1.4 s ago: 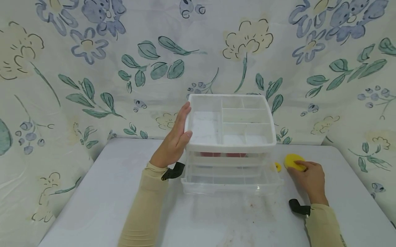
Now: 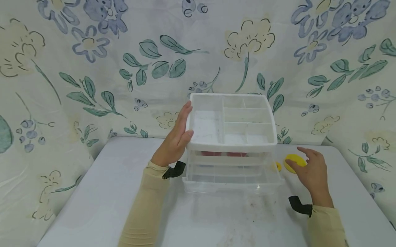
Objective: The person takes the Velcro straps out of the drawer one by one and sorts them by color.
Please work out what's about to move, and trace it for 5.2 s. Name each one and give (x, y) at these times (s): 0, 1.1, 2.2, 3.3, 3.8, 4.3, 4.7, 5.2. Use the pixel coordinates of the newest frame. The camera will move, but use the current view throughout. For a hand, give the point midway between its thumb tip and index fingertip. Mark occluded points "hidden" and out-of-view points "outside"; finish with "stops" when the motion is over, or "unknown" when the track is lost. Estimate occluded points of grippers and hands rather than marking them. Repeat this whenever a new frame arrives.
right hand: (282, 155) (275, 150) (264, 178) (257, 192) (256, 188) (258, 183) (252, 179) (242, 176)

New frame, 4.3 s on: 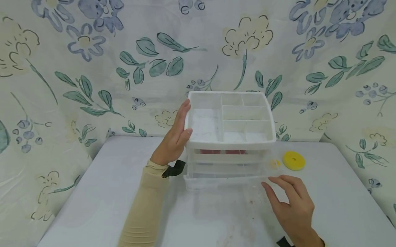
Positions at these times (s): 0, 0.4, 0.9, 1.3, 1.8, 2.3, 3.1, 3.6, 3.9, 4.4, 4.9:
clear plastic drawer: (231, 168) (231, 166) (231, 163) (230, 161) (229, 158) (229, 155) stops
right hand: (257, 180) (251, 177) (241, 174) (233, 171) (230, 164) (228, 158) (228, 158) (226, 166) (222, 171) (217, 176) (217, 175)

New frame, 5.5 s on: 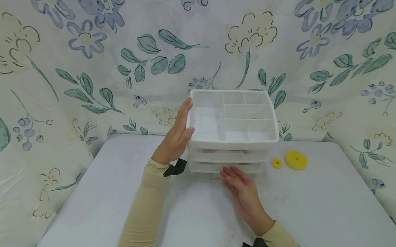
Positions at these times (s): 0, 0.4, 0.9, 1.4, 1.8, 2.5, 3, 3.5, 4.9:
right hand: (219, 170) (216, 169) (217, 170) (219, 174) (220, 178) (222, 184) (221, 187) (217, 193) (231, 180)

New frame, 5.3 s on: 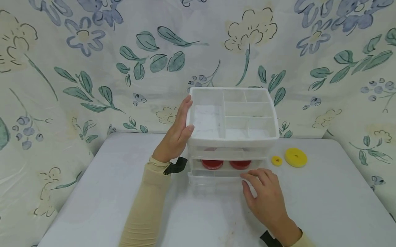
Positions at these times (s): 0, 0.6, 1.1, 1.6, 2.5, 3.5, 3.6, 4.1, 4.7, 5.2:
clear plastic drawer: (228, 172) (229, 177) (230, 180) (230, 184) stops
red Velcro roll: (240, 164) (240, 164) (240, 164) (240, 164) (240, 164) (240, 164) (240, 164) (244, 180) stops
right hand: (232, 179) (235, 191) (233, 198) (235, 207) (236, 209) (237, 177) (235, 176) (229, 178) stops

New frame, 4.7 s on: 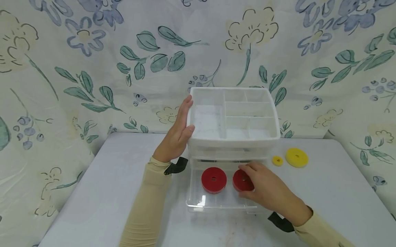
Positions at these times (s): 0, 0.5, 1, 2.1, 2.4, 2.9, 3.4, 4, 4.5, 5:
red Velcro roll: (244, 180) (244, 181) (244, 180) (253, 178) (259, 177) (270, 175) (278, 171) (284, 167) stops
right hand: (227, 180) (229, 181) (228, 180) (237, 178) (242, 177) (254, 174) (262, 169) (268, 167) stops

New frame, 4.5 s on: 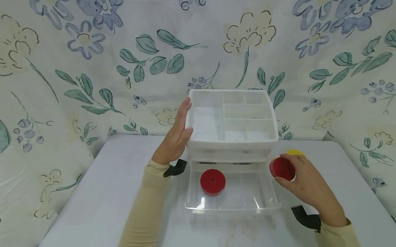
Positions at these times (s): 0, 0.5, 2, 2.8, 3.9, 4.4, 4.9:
red Velcro roll: (283, 169) (283, 171) (281, 177) stops
right hand: (267, 168) (267, 169) (265, 176) (265, 177) (267, 169) (269, 164) (266, 165)

